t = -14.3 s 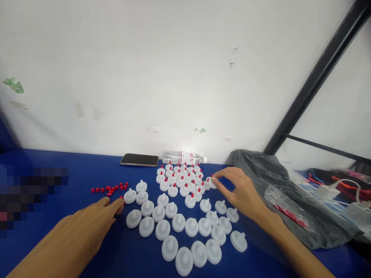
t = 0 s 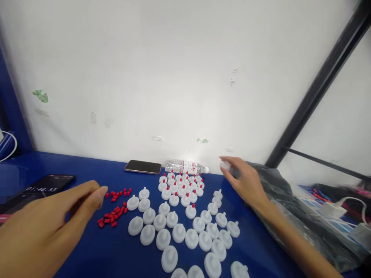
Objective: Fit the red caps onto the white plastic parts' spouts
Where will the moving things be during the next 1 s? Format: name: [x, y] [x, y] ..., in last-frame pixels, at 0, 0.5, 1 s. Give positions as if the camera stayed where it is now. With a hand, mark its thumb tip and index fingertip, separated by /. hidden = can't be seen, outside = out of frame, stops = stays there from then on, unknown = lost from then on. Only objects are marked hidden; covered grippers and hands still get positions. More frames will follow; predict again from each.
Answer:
white plastic spout part: [225, 165] [219, 184] [217, 189]
right hand: [223, 169]/[220, 162] [216, 180]/[218, 180] [212, 186]/[205, 188]

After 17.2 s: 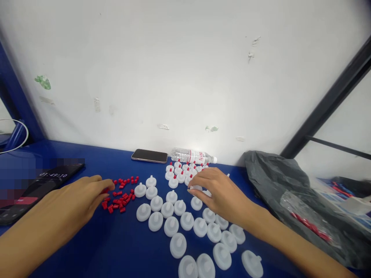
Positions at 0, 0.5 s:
white plastic spout part: [192, 190] [185, 198]

